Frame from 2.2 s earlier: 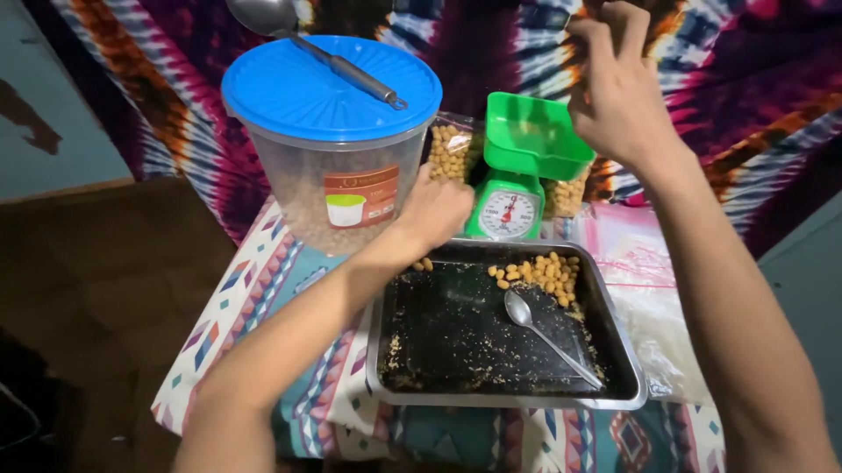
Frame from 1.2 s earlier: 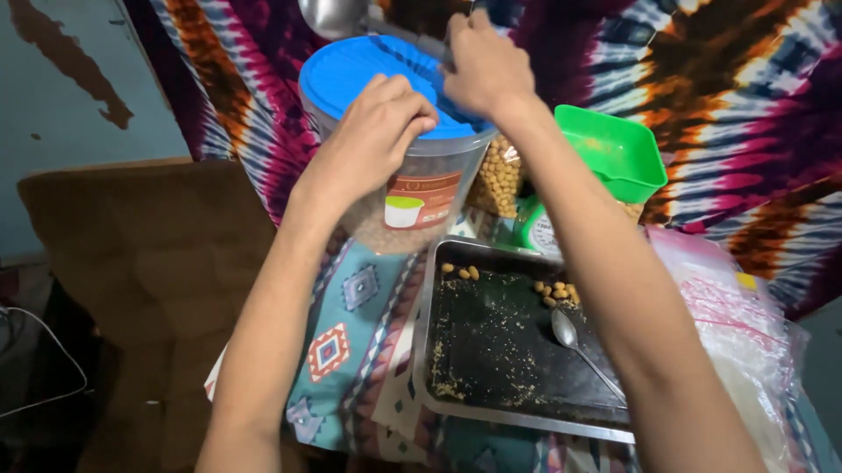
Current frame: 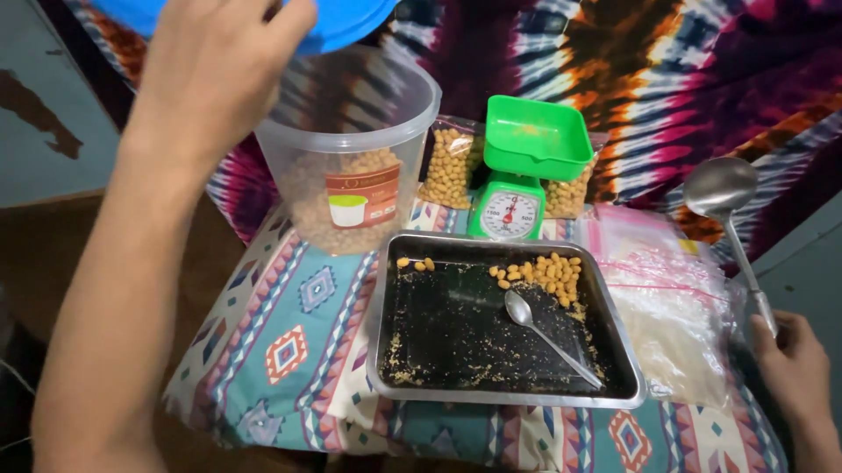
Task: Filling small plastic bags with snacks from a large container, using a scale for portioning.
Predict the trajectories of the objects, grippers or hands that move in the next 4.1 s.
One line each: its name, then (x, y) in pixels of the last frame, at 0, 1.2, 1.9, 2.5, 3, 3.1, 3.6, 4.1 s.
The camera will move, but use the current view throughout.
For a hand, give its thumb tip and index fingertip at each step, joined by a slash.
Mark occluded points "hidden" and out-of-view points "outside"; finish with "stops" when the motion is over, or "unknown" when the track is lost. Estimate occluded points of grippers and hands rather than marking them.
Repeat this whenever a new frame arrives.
metal ladle: (734, 236) (691, 261) (685, 260) (721, 108) (416, 71) (356, 63) hidden hidden
right hand: (758, 321)/(764, 318) (731, 326)/(748, 320) (728, 331)/(742, 323) (777, 219)/(790, 203) unknown

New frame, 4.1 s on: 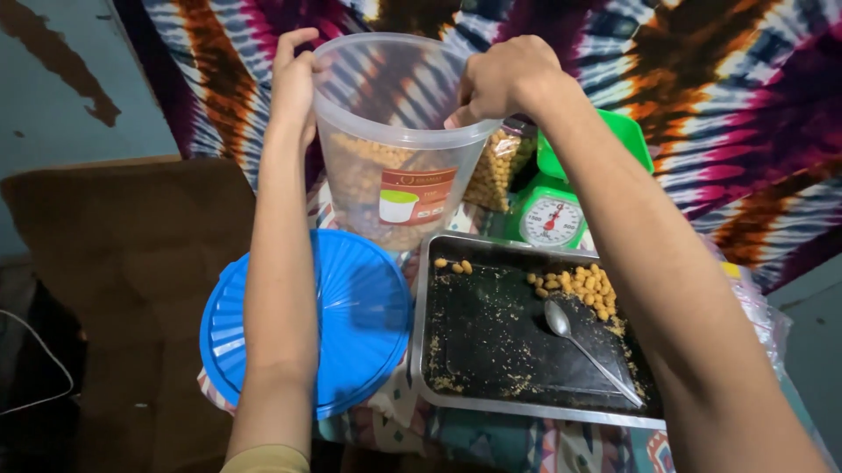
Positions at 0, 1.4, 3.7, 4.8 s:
metal ladle: hidden (492, 76) (524, 6) hidden
right hand: (447, 128)/(469, 106) (580, 48)/(608, 31) outside (459, 124)/(476, 99)

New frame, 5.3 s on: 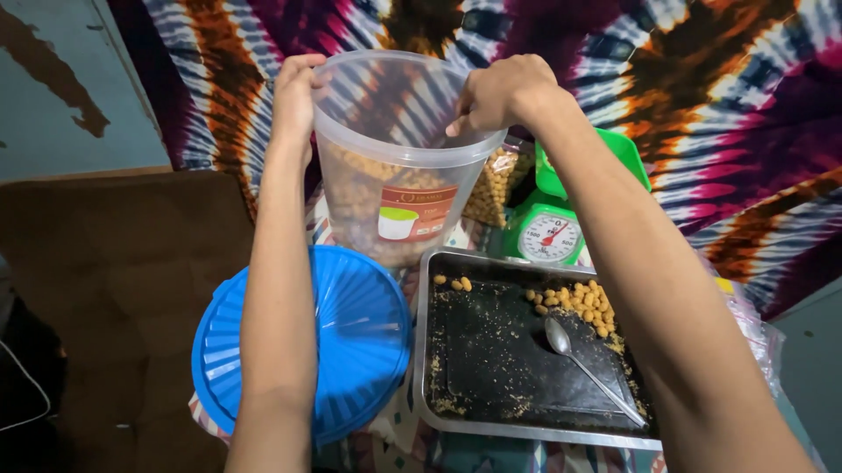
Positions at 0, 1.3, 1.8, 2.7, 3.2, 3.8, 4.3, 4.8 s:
metal ladle: hidden (495, 95) (634, 113) (690, 68) (488, 45) (468, 21) (434, 78) (402, 132)
right hand: (448, 134)/(461, 114) (593, 69)/(611, 57) (761, 92)/(777, 83) (793, 50)/outside (588, 4)/outside (465, 81)/(474, 89) (471, 144)/(488, 125) (460, 105)/(477, 96)

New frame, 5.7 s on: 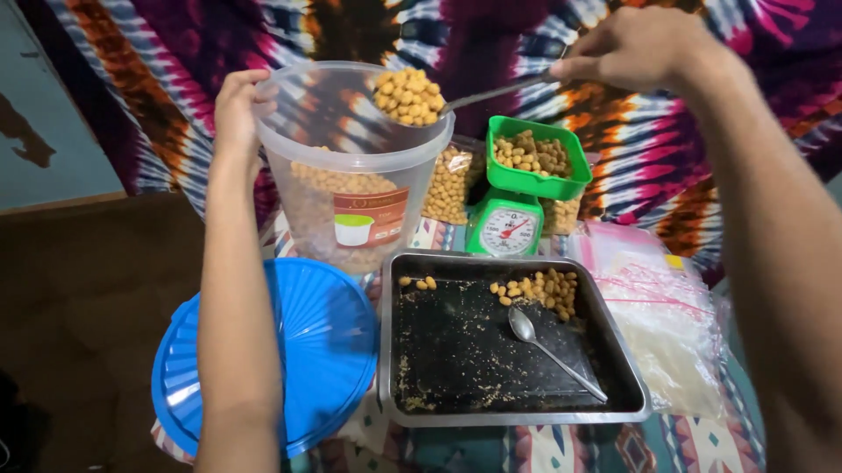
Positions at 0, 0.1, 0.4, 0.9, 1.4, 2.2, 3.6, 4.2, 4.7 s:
metal ladle: (454, 104) (480, 96) (562, 95) (589, 133) (599, 111) (413, 117) (417, 106) stops
green scale bowl: (537, 158) (537, 158) (537, 158) (537, 158) (537, 158) (537, 158) (543, 152) (562, 162) (492, 315)
right hand: (550, 71)/(563, 66) (584, 65)/(598, 62) (681, 75)/(699, 72) (685, 116)/(720, 92) (687, 103)/(713, 69) (465, 109)/(504, 88) (559, 194)/(588, 189) (593, 219)/(618, 207) (548, 340)/(563, 331)

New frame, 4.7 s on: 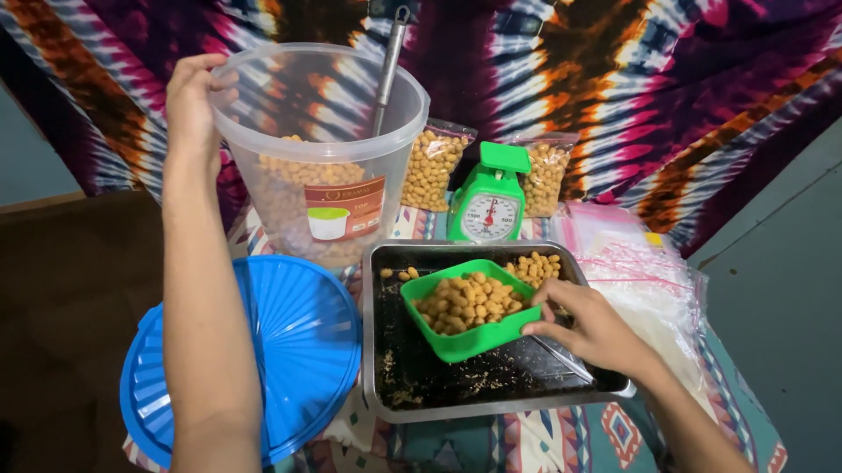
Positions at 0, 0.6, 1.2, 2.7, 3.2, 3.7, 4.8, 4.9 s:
metal ladle: (384, 92) (384, 92) (384, 92) (384, 92) (384, 92) (384, 92) (384, 92) (379, 115)
green scale bowl: (470, 309) (476, 292) (486, 282) (584, 145) (522, 137) stops
right hand: (526, 330)/(541, 320) (510, 240)/(532, 259) (508, 219)/(509, 237) (675, 138)/(673, 166) (552, 161)/(566, 174) (554, 164)/(567, 176) (388, 80)/(384, 67) (370, 89)/(342, 78)

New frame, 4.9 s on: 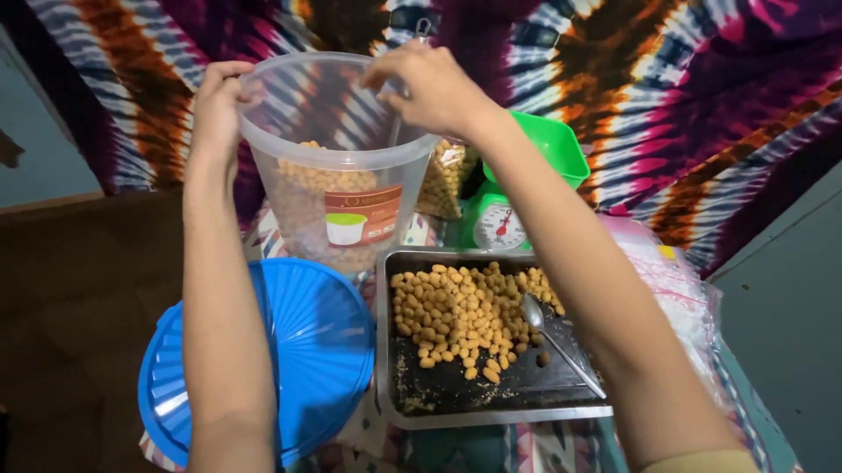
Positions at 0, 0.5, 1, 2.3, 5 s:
metal ladle: (399, 121) (455, 55) (379, 126) (356, 155) (589, 75)
right hand: (392, 95)/(365, 84) (401, 98)/(406, 102) (392, 83)/(399, 91) (383, 147)/(387, 133) (738, 89)/(743, 83)

